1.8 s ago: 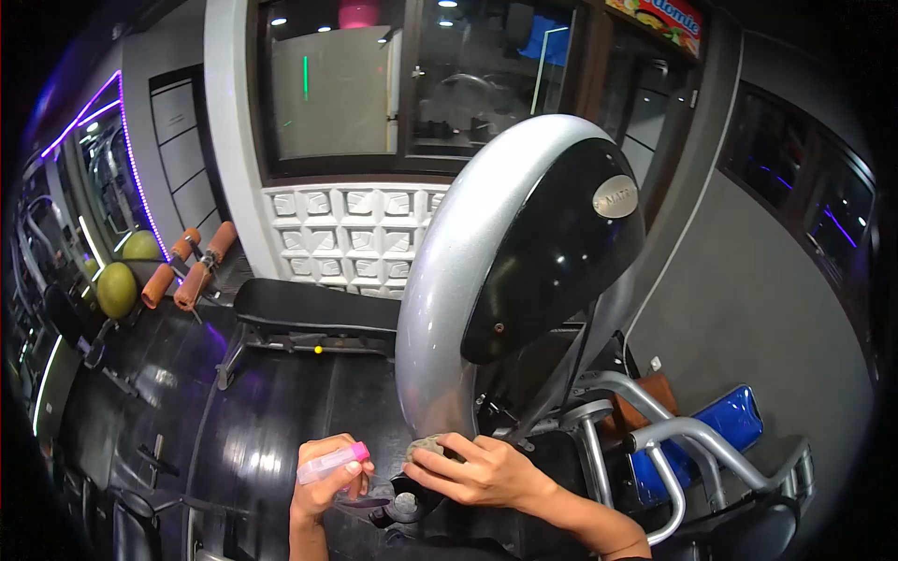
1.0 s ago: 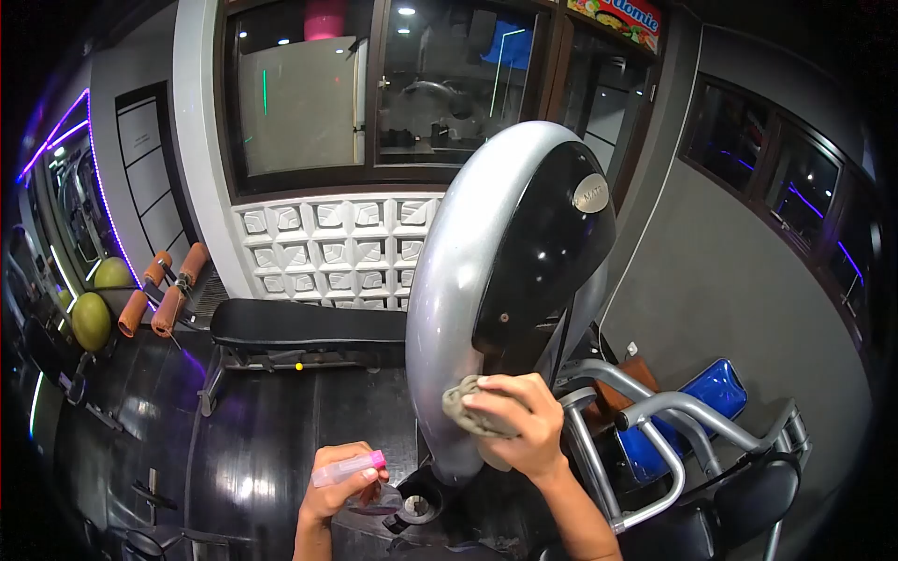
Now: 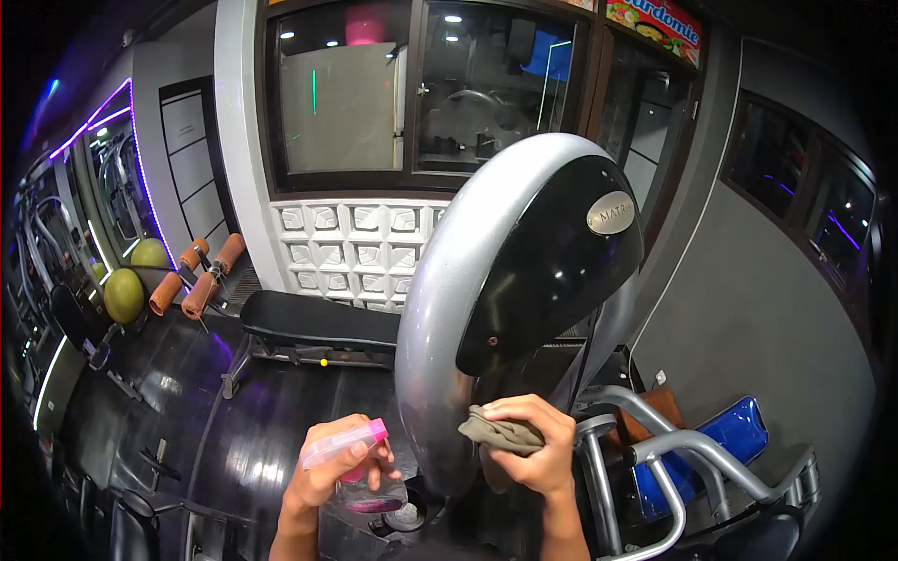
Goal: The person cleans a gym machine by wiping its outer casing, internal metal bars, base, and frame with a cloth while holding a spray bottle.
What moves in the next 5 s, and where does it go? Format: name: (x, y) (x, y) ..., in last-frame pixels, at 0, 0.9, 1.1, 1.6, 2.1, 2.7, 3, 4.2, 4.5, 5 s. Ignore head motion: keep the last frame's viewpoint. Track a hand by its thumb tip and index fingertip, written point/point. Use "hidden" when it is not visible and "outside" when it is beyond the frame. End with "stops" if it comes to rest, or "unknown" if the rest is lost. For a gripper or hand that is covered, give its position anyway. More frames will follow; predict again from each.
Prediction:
clear spray bottle with pink nozzle: (358, 468) (369, 456) (378, 456) (432, 465) (448, 457) (453, 455) (459, 431) (430, 402) (397, 374) (407, 359)
olive-grey cloth: (500, 436) (488, 277) (454, 343) (511, 312) (566, 319) (567, 328) (539, 314) (539, 257) (500, 298) (464, 255)
left hand: (362, 440)/(382, 445) (404, 435)/(406, 423) (397, 428)/(413, 419) (445, 432)/(460, 424) (453, 425)/(463, 420) (465, 417)/(467, 418) (470, 380)/(478, 380) (418, 330)/(461, 332) (388, 296)/(435, 307) (391, 283)/(441, 293)
right hand: (489, 441)/(490, 408) (500, 286)/(473, 252) (471, 362)/(446, 349) (526, 317)/(514, 302) (566, 322)/(561, 305) (573, 337)/(569, 316) (550, 322)/(543, 306) (545, 266)/(533, 234) (509, 306)/(486, 278) (471, 266)/(446, 234)

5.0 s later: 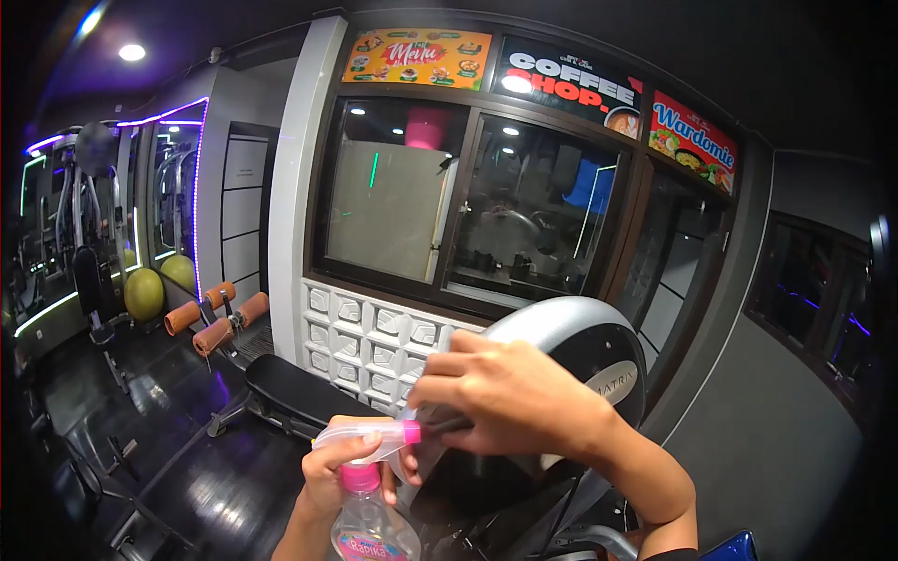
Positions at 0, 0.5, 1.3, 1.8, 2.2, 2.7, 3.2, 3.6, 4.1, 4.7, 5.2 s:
clear spray bottle with pink nozzle: (365, 494) (382, 500) (475, 535) (496, 535) (500, 535) (536, 529) (553, 503) (545, 506) (546, 502) (547, 496) (527, 462)
olive-grey cloth: (442, 418) (566, 339) (562, 394) (592, 418) (553, 489) (561, 480) (622, 431) (590, 454) (582, 425) (592, 401) (612, 362)
left hand: (365, 430)/(414, 444) (376, 438)/(420, 453) (491, 486)/(492, 487) (511, 496)/(504, 491) (514, 501)/(502, 493) (553, 497)/(536, 488) (577, 463)/(555, 461) (565, 468)/(545, 467) (564, 463)/(542, 457) (566, 442)/(550, 438) (557, 382)/(542, 392)
right hand: (447, 428)/(428, 396) (545, 341)/(533, 315) (566, 407)/(561, 385) (585, 429)/(590, 406) (561, 491)/(553, 478) (560, 488)/(560, 469) (613, 436)/(624, 412) (586, 463)/(595, 439) (576, 428)/(584, 408) (588, 400)/(593, 384) (599, 357)/(606, 335)

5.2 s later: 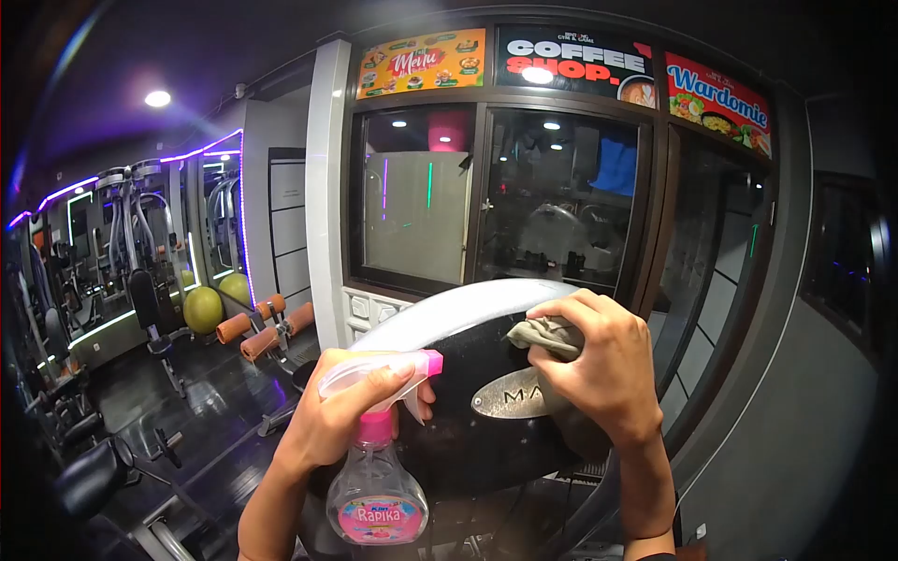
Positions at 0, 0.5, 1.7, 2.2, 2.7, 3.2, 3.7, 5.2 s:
clear spray bottle with pink nozzle: (376, 449) (367, 415) (359, 404) (366, 413) (371, 427) (425, 508) (467, 521) (475, 517)
olive-grey cloth: (556, 353) (518, 349) (492, 319) (541, 304) (595, 339) (578, 386) (553, 452) (615, 443)
left hand: (404, 363)/(430, 380) (408, 329)/(428, 368) (390, 340)/(419, 371) (389, 337)/(417, 360) (382, 319)/(414, 352) (448, 436)/(460, 449) (497, 469)/(494, 467) (501, 478)/(497, 476)
right hand: (537, 346)/(544, 318) (523, 364)/(508, 324) (493, 333)/(475, 295) (534, 314)/(528, 279) (576, 326)/(579, 295) (572, 378)/(567, 346) (540, 459)/(536, 428) (598, 444)/(616, 414)

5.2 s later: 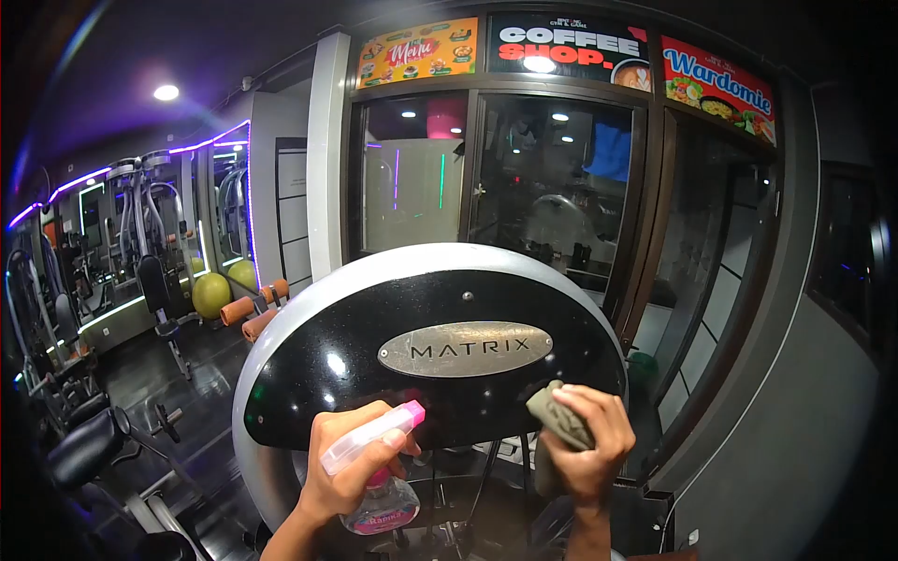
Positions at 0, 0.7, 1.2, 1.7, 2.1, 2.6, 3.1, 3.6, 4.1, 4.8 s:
clear spray bottle with pink nozzle: (376, 473) (380, 470) (379, 471) (417, 419) (422, 410) (427, 410) (425, 410) (418, 415) (429, 421) (437, 443)
olive-grey cloth: (558, 425) (562, 386) (554, 378) (541, 349) (515, 305) (547, 302) (578, 307) (564, 305) (549, 344) (582, 392)
left hand: (400, 433)/(410, 437) (402, 433)/(411, 427) (389, 437)/(408, 429) (451, 346)/(461, 369) (439, 343)/(456, 359) (444, 346)/(459, 356) (439, 346)/(457, 363) (440, 373)/(456, 358) (446, 382)/(463, 355) (482, 400)/(458, 410)
right hand: (543, 425)/(557, 391) (545, 380)/(559, 342) (536, 375)/(544, 337) (525, 350)/(521, 313) (505, 302)/(498, 268) (534, 298)/(529, 270) (554, 270)/(549, 255) (541, 283)/(545, 262) (543, 339)/(539, 303) (570, 387)/(581, 349)

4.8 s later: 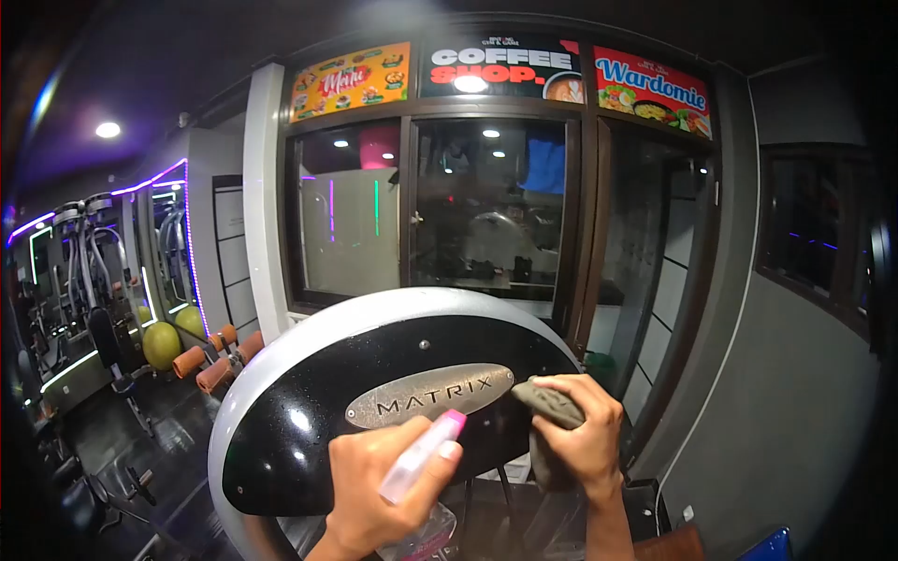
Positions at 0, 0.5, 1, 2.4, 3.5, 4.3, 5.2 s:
clear spray bottle with pink nozzle: (421, 491) (459, 523) (466, 513) (510, 452) (502, 458) (502, 466) (509, 474)
olive-grey cloth: (549, 415) (536, 456) (526, 474) (557, 369) (545, 342) (572, 382) (541, 448)
left hand: (457, 445)/(434, 456) (501, 497)/(478, 493) (496, 483)/(482, 474) (516, 404)/(510, 423) (517, 417)/(503, 436) (515, 423)/(502, 440) (527, 427)/(515, 438)
right hand: (536, 412)/(541, 376) (526, 459)/(529, 424) (519, 480)/(520, 449) (545, 377)/(548, 347) (530, 314)/(522, 297) (556, 371)/(564, 341) (531, 456)/(541, 419)

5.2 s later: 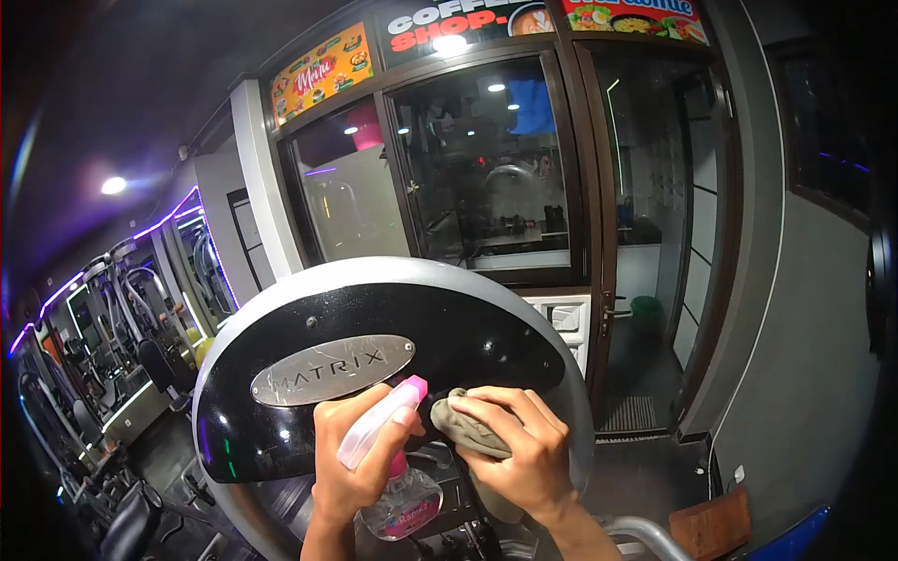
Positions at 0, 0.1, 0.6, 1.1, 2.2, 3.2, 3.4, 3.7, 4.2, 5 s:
clear spray bottle with pink nozzle: (393, 461) (396, 463) (447, 475) (459, 468) (477, 454) (480, 460) (482, 463) (482, 464) (506, 472) (532, 494)
olive-grey cloth: (471, 431) (495, 431) (509, 440) (506, 366) (544, 326) (552, 367) (576, 392) (536, 413) (580, 377) (594, 399)
left hand: (410, 409)/(414, 420) (416, 416)/(416, 426) (476, 434)/(470, 435) (491, 436)/(480, 435) (499, 411)/(496, 424) (500, 415)/(494, 431) (503, 417)/(497, 433) (505, 419)/(496, 433) (524, 428)/(511, 444) (542, 462)/(543, 467)
right hand: (467, 438)/(461, 397) (484, 434)/(485, 393) (492, 442)/(497, 404) (491, 370)/(494, 329) (520, 309)/(517, 281) (536, 361)/(544, 331) (561, 382)/(571, 352) (517, 420)/(532, 382) (569, 356)/(576, 333) (583, 371)/(582, 358)

